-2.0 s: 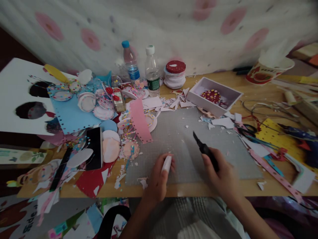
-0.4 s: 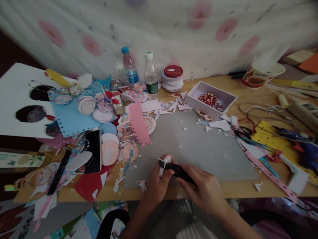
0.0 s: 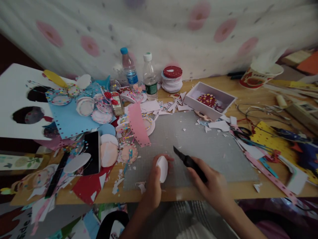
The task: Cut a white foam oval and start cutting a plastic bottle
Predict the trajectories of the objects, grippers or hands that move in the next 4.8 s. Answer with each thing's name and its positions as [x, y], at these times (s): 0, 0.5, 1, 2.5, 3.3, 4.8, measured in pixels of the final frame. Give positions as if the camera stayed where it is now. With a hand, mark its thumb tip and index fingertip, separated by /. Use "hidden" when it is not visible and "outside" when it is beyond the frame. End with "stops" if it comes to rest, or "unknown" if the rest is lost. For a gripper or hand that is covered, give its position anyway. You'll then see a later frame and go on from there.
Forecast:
white foam oval: [162, 169] [166, 165] [164, 169] [177, 151] stops
black utility knife: [193, 165] [178, 178] [179, 178] [209, 147] [211, 150] [211, 150]
left hand: [158, 165]/[168, 159] [169, 171]/[172, 160] [168, 173]/[172, 164] [158, 159]/[165, 149] [86, 167]/[84, 154] [93, 161]/[81, 154]
right hand: [190, 168]/[188, 161] [179, 184]/[174, 172] [180, 185]/[175, 170] [205, 147]/[208, 140] [204, 152]/[208, 143] [205, 153]/[208, 143]

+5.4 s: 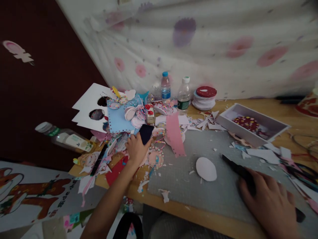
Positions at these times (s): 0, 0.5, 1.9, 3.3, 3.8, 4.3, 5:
left hand: [151, 139]/[139, 135] [116, 146]/[118, 144] [114, 139]/[113, 135] unknown
right hand: [242, 179]/[246, 170] [242, 179]/[245, 170] [242, 176]/[246, 169] [244, 176]/[247, 168] [247, 188]/[247, 180] [186, 183]/[179, 184] [265, 174]/[256, 176]

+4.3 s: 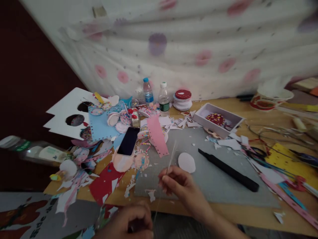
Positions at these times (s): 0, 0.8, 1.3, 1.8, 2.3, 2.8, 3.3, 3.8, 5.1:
thin clear plastic strand: [167, 171] hidden hidden hidden [188, 184] [185, 172] [183, 186] stops
left hand: [150, 235]/[148, 235] [115, 176]/[114, 177] unknown
right hand: [162, 177]/[158, 179] [223, 158]/[219, 162] unknown

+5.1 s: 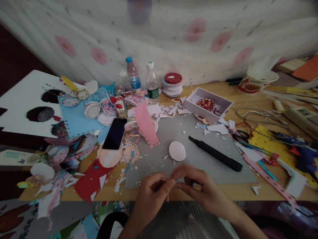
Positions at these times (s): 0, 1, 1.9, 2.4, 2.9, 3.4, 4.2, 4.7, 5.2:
thin clear plastic strand: [174, 182] [173, 180] [173, 178] [174, 188] [172, 172] [176, 186] [172, 170] hidden hidden
left hand: [176, 178]/[172, 191] [173, 177]/[173, 183] [173, 177]/[172, 187] [171, 184]/[170, 199] [167, 174]/[172, 181] [169, 183]/[174, 189] [164, 177]/[171, 170] [172, 192]/[176, 185] [168, 181]/[166, 194]
right hand: [176, 183]/[172, 183] [179, 181]/[174, 179] [179, 181]/[173, 184] [179, 188]/[178, 192] [179, 175]/[178, 181] [179, 183]/[177, 187] [179, 175]/[176, 178] [181, 177]/[186, 184] [190, 193]/[182, 197]

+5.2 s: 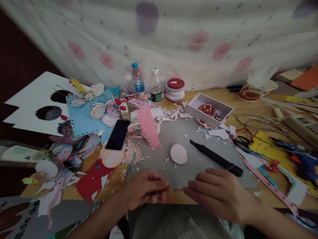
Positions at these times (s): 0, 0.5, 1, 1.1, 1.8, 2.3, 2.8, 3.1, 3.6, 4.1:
left hand: [171, 181]/[168, 194] [168, 180]/[169, 194] [157, 187]/[165, 177] [158, 191]/[166, 179] [156, 179]/[162, 175] [151, 184]/[159, 176] [158, 181]/[160, 185] [161, 178]/[158, 184] [155, 182]/[161, 177] [155, 172]/[156, 175]
right hand: [191, 193]/[184, 197] [193, 181]/[184, 183] [185, 172]/[184, 180] [182, 188]/[188, 189] [188, 168]/[184, 172] [183, 167]/[186, 189] [190, 184]/[187, 186] [195, 177]/[186, 176] [188, 185]/[196, 190] [192, 177]/[191, 184]

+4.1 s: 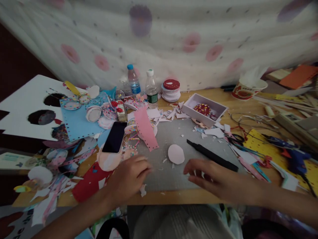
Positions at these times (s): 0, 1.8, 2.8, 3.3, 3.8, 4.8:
left hand: [153, 174]/[154, 177] [160, 189]/[162, 192] [169, 185]/[168, 194] [167, 194]/[162, 197] [175, 216]/[162, 210] [178, 187]/[172, 189]

